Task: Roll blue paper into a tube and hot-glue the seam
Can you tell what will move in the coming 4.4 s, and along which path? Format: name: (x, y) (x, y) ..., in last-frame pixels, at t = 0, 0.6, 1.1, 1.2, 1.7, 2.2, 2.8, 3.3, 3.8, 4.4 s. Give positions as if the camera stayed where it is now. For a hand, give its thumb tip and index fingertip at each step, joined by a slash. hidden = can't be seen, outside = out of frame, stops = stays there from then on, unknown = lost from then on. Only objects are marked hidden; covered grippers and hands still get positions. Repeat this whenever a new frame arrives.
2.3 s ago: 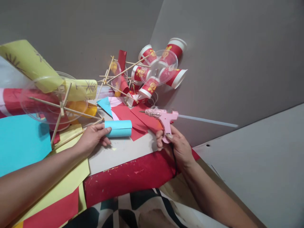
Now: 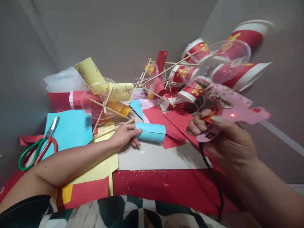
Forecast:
pink hot glue gun: (230, 106) (220, 117) (197, 118) (196, 119) (192, 123) (188, 122) (185, 121) (186, 122) stops
right hand: (203, 118)/(201, 117) (200, 124)/(198, 125) (176, 124)/(178, 127) (174, 125)/(176, 129) (170, 131)/(174, 132) (169, 132)/(174, 130) (168, 130)/(176, 128) (168, 131)/(176, 129) (168, 132)/(173, 130) (168, 132)/(173, 134)

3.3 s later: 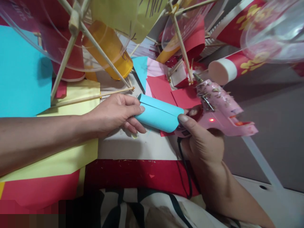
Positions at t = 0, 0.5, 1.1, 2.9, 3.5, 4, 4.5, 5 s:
pink hot glue gun: (219, 108) (218, 109) (216, 110) (215, 114) (214, 115) (216, 115) (227, 112) (222, 113)
left hand: (146, 109)/(145, 116) (144, 109)/(147, 112) (144, 110)/(141, 114) (146, 113)/(145, 107) (144, 113)/(145, 107) (143, 107)/(144, 112) (145, 106)/(144, 113) (147, 110)/(148, 115)
right hand: (178, 115)/(189, 115) (177, 117)/(186, 115) (177, 116)/(183, 121) (177, 120)/(180, 121) (176, 121)/(180, 123) (178, 120)/(180, 122) (187, 114)/(188, 121) (180, 120)/(188, 119)

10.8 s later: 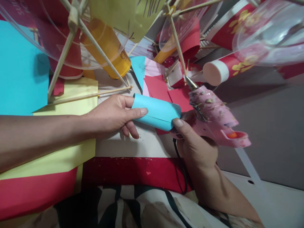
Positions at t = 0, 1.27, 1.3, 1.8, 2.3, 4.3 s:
blue paper tube: (156, 113) (157, 114) (157, 114) (167, 100) (169, 139) (144, 105)
pink hot glue gun: (215, 116) (218, 120) (218, 120) (263, 113) (297, 116) (246, 113)
left hand: (150, 113)/(152, 118) (153, 120)/(151, 118) (152, 119)/(151, 118) (144, 121)/(141, 128) (141, 154)/(138, 146) (128, 117)/(125, 123)
right hand: (176, 120)/(178, 122) (175, 124)/(180, 124) (175, 124)/(179, 124) (201, 112)/(211, 115) (230, 111)/(231, 114) (209, 108)/(197, 113)

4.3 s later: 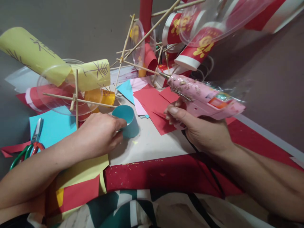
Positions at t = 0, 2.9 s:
blue paper tube: (126, 121) (198, 88)
pink hot glue gun: (199, 98) (287, 94)
left hand: (118, 132)/(117, 137) (139, 126)/(141, 123)
right hand: (169, 106)/(169, 111) (226, 87)/(242, 85)

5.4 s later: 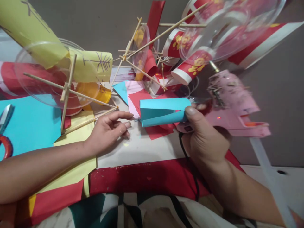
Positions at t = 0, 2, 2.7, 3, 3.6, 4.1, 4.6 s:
blue paper tube: (165, 111) (141, 121) (141, 117) stops
pink hot glue gun: (233, 106) hidden (184, 113) (185, 112) (188, 112) (186, 109) (187, 109)
left hand: (136, 126)/(134, 121) (130, 121)/(134, 123) (128, 116)/(133, 117) (128, 117)/(131, 117) (125, 116)/(127, 116) (129, 119)/(126, 121) (130, 120)/(128, 125)

